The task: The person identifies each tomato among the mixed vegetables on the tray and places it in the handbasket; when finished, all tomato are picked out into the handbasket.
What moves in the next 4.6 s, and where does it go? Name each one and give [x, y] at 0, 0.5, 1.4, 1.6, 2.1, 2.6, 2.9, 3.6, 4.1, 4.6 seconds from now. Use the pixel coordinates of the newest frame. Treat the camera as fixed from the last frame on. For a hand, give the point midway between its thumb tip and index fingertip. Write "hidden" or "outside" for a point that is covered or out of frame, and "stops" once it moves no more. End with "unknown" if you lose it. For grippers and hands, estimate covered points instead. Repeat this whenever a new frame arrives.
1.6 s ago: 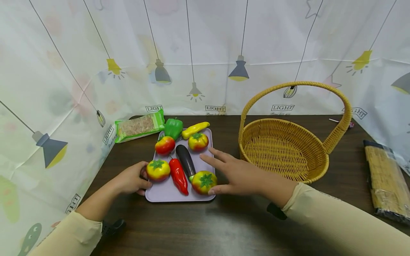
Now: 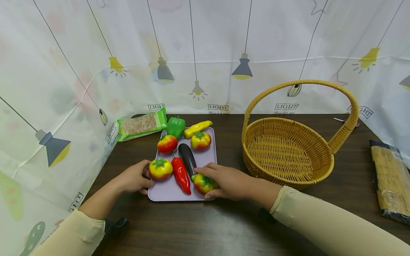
yellow-red tomato: [206, 183] [210, 178] [225, 165] [230, 161] [241, 156] [251, 151] [257, 146] [266, 132] [267, 129] [265, 128]
right hand: [207, 182] [211, 178] [224, 164] [228, 160] [239, 155] [251, 150] [257, 145] [265, 131] [267, 126] [266, 126]

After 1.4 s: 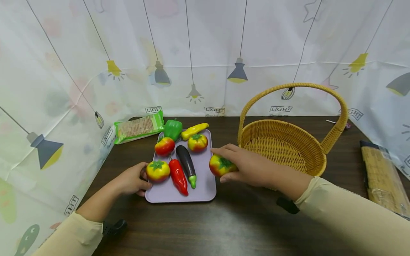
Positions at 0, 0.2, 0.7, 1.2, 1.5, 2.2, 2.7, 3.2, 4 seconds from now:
yellow-red tomato: [222, 165] [226, 161] [237, 156] [247, 152] [253, 147] [261, 134] [262, 130] [260, 130] [262, 136]
right hand: [221, 164] [225, 161] [235, 155] [247, 151] [253, 146] [260, 132] [262, 128] [261, 128] [262, 135]

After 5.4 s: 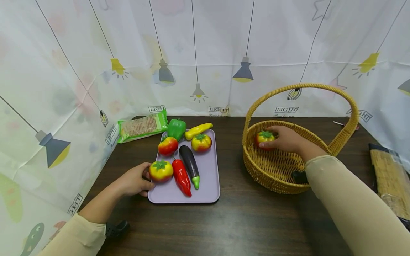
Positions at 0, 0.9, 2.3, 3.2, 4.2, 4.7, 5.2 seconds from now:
right hand: [268, 136] [273, 130] [239, 147] [216, 140] [209, 138] [206, 139] [205, 140]

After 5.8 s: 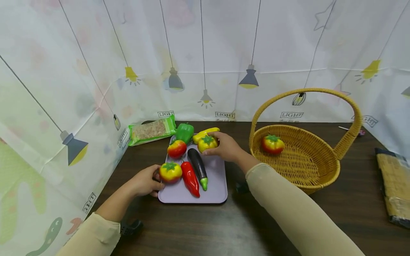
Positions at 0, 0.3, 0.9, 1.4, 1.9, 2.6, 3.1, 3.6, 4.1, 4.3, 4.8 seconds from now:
yellow-red tomato: [208, 144] [210, 145] [214, 149] [224, 149] [241, 150] [267, 142] [277, 132] [284, 126] [286, 123] [288, 124] [291, 129]
right hand: [213, 143] [215, 142] [218, 147] [228, 146] [244, 147] [269, 139] [279, 128] [286, 122] [288, 119] [290, 120] [294, 126]

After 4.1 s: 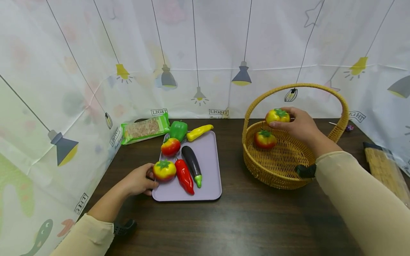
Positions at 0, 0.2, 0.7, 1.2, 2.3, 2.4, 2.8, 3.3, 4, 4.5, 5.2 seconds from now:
yellow-red tomato: [277, 119] [279, 120] [283, 125] [283, 132] [283, 141] stops
right hand: [280, 115] [282, 117] [286, 122] [287, 131] [284, 135] [284, 133] [278, 128] [268, 133] [258, 148] [238, 154] [211, 159]

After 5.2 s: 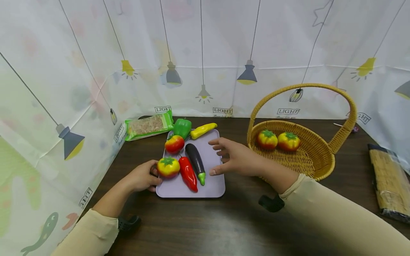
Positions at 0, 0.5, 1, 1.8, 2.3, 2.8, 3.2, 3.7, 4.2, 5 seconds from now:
yellow-red tomato: [168, 168] [168, 168] [168, 168] [168, 167] [168, 167] [168, 166] [167, 166] [173, 161] [187, 156] [216, 149]
right hand: [215, 156] [197, 160] [186, 161] [177, 160] [175, 162] [175, 163] [174, 164] [179, 159] [193, 155] [222, 149]

